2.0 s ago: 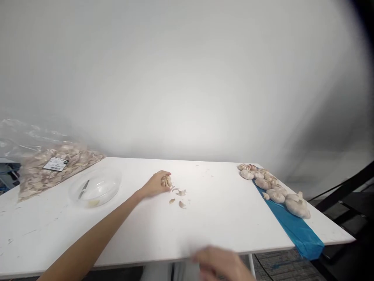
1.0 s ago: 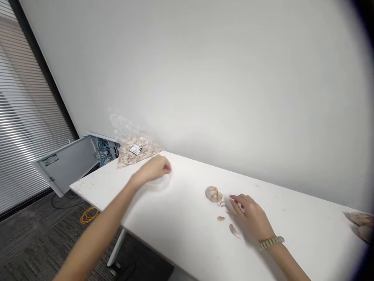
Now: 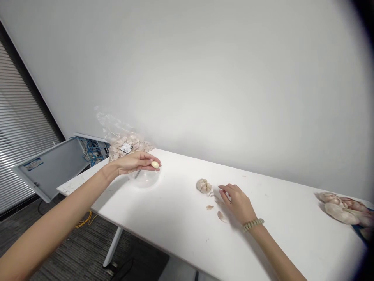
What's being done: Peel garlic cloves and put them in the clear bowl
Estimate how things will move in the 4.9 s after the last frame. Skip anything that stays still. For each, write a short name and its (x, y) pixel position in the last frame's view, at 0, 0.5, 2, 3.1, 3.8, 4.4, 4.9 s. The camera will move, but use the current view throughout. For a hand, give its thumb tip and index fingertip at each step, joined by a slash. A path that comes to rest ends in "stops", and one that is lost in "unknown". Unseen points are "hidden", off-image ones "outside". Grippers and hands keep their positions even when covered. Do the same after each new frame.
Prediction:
pale yellow garlic clove: (155, 165) (196, 178) (234, 188) (236, 188) (235, 188) (234, 185) (237, 184)
left hand: (155, 164)/(160, 164) (194, 179)/(199, 173) (227, 190)/(229, 191) (225, 190)/(232, 191) (224, 190)/(231, 190) (222, 188)/(228, 187) (218, 188)/(219, 194)
right hand: (222, 191)/(219, 191) (219, 185)/(206, 187) (232, 194)/(231, 187) (233, 195)/(232, 187) (233, 193)/(232, 186) (234, 189)/(230, 185) (240, 185)/(232, 184)

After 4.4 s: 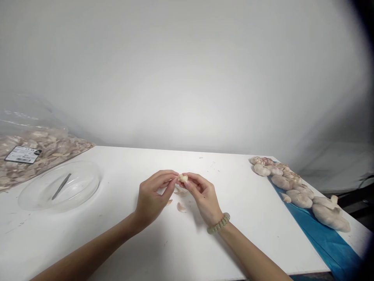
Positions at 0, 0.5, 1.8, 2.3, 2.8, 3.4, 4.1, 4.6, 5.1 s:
left hand: (174, 182)/(180, 181) (173, 182)/(175, 188) (172, 182)/(179, 184) (173, 183)/(179, 184) (174, 184)/(179, 183) (174, 185)/(180, 186) (175, 183)/(178, 184) stops
right hand: (186, 182)/(183, 176) (191, 174)/(185, 175) (186, 184)/(182, 183) (185, 185)/(182, 183) (184, 185)/(182, 183) (185, 185)/(183, 184) (185, 187)/(182, 183) (185, 188)/(183, 183) (187, 184)/(186, 182)

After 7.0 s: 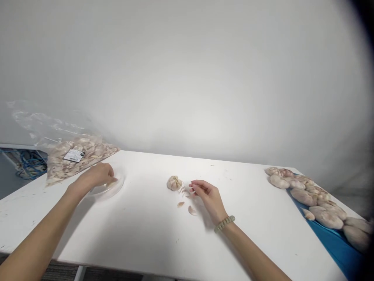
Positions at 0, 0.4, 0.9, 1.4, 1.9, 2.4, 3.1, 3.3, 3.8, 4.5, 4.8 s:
garlic bulb: (174, 183) (180, 184) (188, 183) (191, 184) (200, 185) (210, 184) stops
small tan garlic clove: hidden hidden hidden hidden (185, 185) (184, 175) (195, 184) (192, 189) (192, 195) (202, 180) (197, 182)
right hand: (194, 185)/(191, 184) (195, 191)/(192, 185) (187, 192)/(187, 181) (193, 190)/(188, 187) (207, 176)/(197, 182) (212, 178)/(208, 177) (195, 187)/(191, 183) (195, 188)/(187, 190) (193, 191)/(189, 201) (204, 178)/(200, 177) (200, 182)/(197, 178)

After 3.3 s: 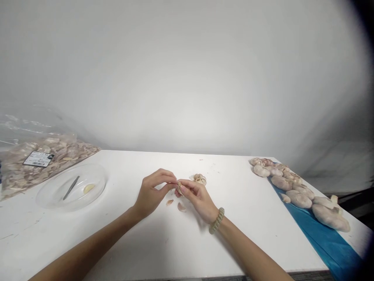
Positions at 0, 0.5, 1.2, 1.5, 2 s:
small tan garlic clove: (179, 187) (179, 194) (190, 176) (185, 179) (179, 188)
left hand: (175, 183)/(178, 184) (172, 185)/(174, 191) (174, 186)/(176, 193) (173, 183)/(179, 184) (175, 186)/(178, 187)
right hand: (182, 186)/(174, 188) (180, 189)/(176, 200) (192, 175)/(188, 174) (187, 179)/(184, 175) (180, 189)/(179, 187)

